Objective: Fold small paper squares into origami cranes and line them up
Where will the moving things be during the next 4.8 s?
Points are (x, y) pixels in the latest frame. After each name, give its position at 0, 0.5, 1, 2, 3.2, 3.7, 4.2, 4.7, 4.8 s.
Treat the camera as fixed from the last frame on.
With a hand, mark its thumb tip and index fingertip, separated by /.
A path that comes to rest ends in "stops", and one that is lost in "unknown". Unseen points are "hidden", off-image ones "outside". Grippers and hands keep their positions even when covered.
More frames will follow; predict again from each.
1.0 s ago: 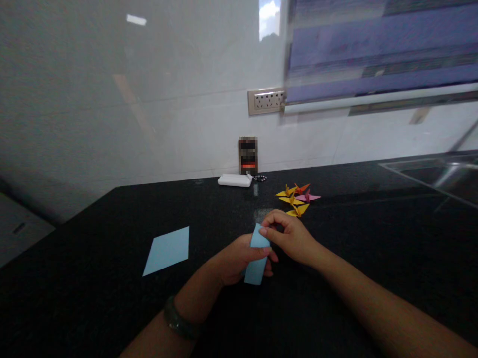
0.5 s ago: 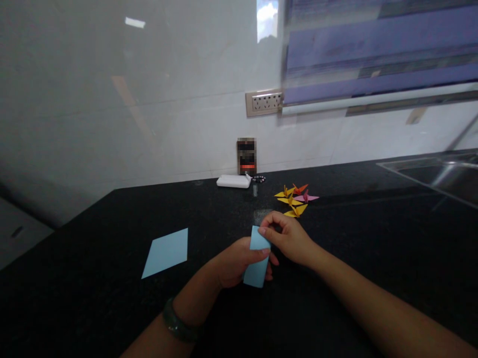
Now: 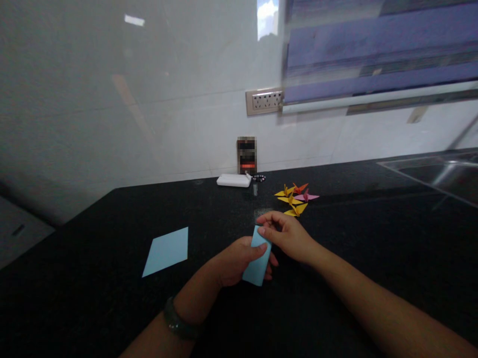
light blue folded origami paper: (258, 256) (263, 241) (258, 232) (255, 229) (258, 226) (252, 218) (255, 216) (257, 230) (257, 230)
left hand: (272, 245)/(276, 260) (262, 234)/(264, 235) (257, 227)/(258, 228) (254, 223)/(254, 230) (248, 225)/(249, 215) (237, 220)/(240, 220) (245, 216)/(247, 226) (257, 229)/(262, 224) (257, 229)/(262, 223)
right hand: (260, 230)/(259, 226) (265, 219)/(267, 223) (258, 227)/(267, 231) (262, 226)/(265, 231) (270, 224)/(270, 225) (281, 211)/(280, 212) (272, 222)/(268, 222) (263, 246)/(254, 248) (264, 246)/(253, 244)

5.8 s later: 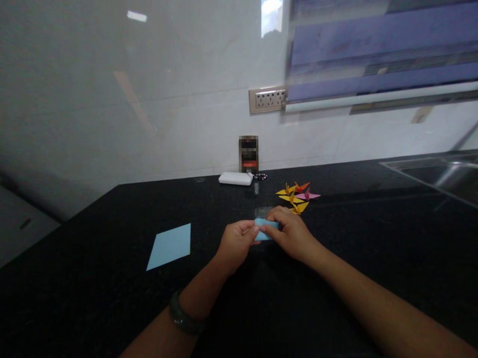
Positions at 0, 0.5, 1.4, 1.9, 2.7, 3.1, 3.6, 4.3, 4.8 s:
light blue folded origami paper: (265, 230) (265, 232) (262, 228) (263, 228) (264, 227) (265, 226) (260, 222) (253, 218) (266, 231)
left hand: (263, 226)/(267, 226) (264, 229)/(267, 228) (258, 224)/(262, 223) (259, 224)/(261, 224) (265, 232)/(262, 241) (266, 233)/(259, 241) (259, 224)/(254, 237) (254, 219)/(250, 232) (265, 232)/(257, 242)
right hand: (263, 225)/(268, 227) (263, 228)/(267, 230) (263, 225)/(266, 210) (265, 221)/(268, 227) (268, 219)/(270, 225) (268, 219)/(270, 226) (257, 240)/(260, 238) (265, 216)/(266, 229) (263, 219)/(268, 226)

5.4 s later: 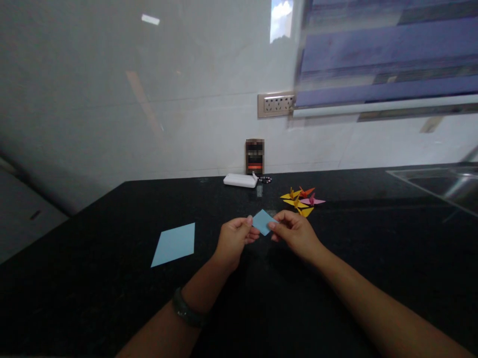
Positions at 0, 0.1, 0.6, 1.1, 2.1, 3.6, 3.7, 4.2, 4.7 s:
light blue folded origami paper: (263, 222) (263, 219) (261, 220) (263, 233) (261, 239) (259, 243) (259, 244) stops
left hand: (253, 216)/(256, 225) (255, 217)/(257, 221) (251, 221)/(254, 218) (253, 228)/(255, 224) (261, 226)/(262, 231) (263, 227)/(260, 233) (263, 228)/(260, 234) (263, 226)/(260, 236) (266, 232)/(261, 234)
right hand: (267, 223)/(273, 225) (268, 223)/(272, 225) (269, 227)/(270, 227) (265, 239)/(263, 230) (274, 228)/(266, 225) (268, 229)/(268, 234) (266, 235)/(269, 240) (267, 237)/(271, 242) (267, 237)/(272, 243)

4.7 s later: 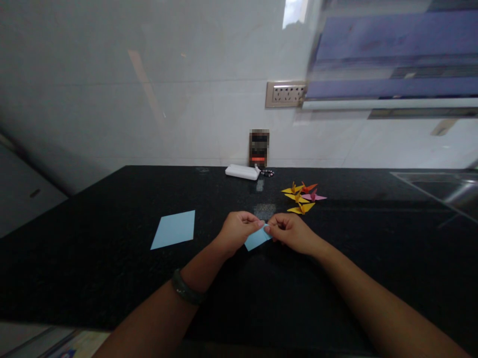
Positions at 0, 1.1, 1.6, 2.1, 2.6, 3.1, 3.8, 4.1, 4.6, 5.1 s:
light blue folded origami paper: (258, 237) (260, 226) (263, 217) (267, 219) (262, 228) (256, 231) (256, 231) (256, 235) (262, 236) (263, 231)
left hand: (266, 223)/(260, 225) (260, 213)/(257, 217) (261, 213)/(260, 220) (262, 216)/(261, 220) (260, 216)/(262, 221) (261, 217)/(259, 221) (257, 215)/(259, 220) (262, 218)/(258, 222) (266, 222)/(263, 225) (265, 223)/(264, 226)
right hand: (267, 228)/(270, 234) (265, 224)/(266, 227) (270, 228)/(261, 224) (270, 212)/(271, 216) (271, 221)/(262, 214) (269, 231)/(254, 221) (268, 238)/(254, 224) (268, 239)/(253, 229) (265, 225)/(268, 232) (267, 221)/(268, 226)

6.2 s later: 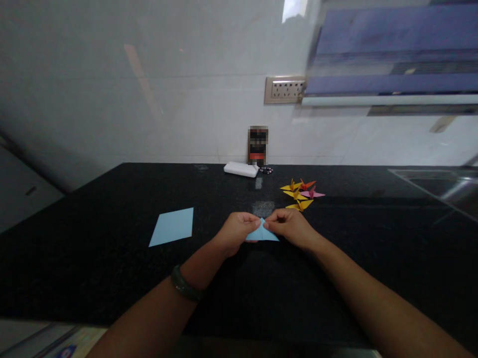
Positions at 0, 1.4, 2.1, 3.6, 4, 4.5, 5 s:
light blue folded origami paper: (261, 232) (259, 225) (261, 223) (260, 215) (263, 210) (271, 220) (269, 229)
left hand: (265, 222)/(264, 225) (259, 214)/(258, 217) (262, 213)/(259, 216) (253, 207)/(251, 216) (252, 205)/(253, 213) (264, 213)/(267, 232) (266, 215)/(266, 229)
right hand: (265, 225)/(266, 227) (270, 224)/(272, 227) (262, 221)/(270, 225) (263, 225)/(264, 223) (266, 217)/(266, 217) (271, 220)/(271, 223) (268, 224)/(262, 214)

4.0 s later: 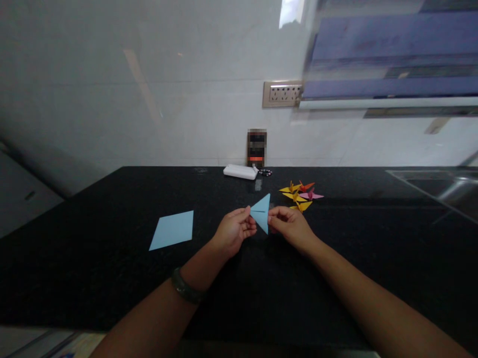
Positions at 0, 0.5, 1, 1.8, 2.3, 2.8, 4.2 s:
light blue folded origami paper: (262, 213) (270, 222) (268, 231) (266, 220) (272, 227) (272, 225) (261, 214)
left hand: (252, 207)/(252, 216) (264, 215)/(267, 235) (265, 217)/(266, 232) (265, 221)/(262, 225) (267, 228)/(264, 232) (268, 224)/(266, 230) (270, 228)/(265, 233)
right hand: (266, 219)/(266, 220) (271, 222)/(270, 225) (268, 227)/(262, 216) (266, 218)/(269, 220) (262, 227)/(265, 226) (274, 204)/(267, 218) (270, 208)/(271, 215)

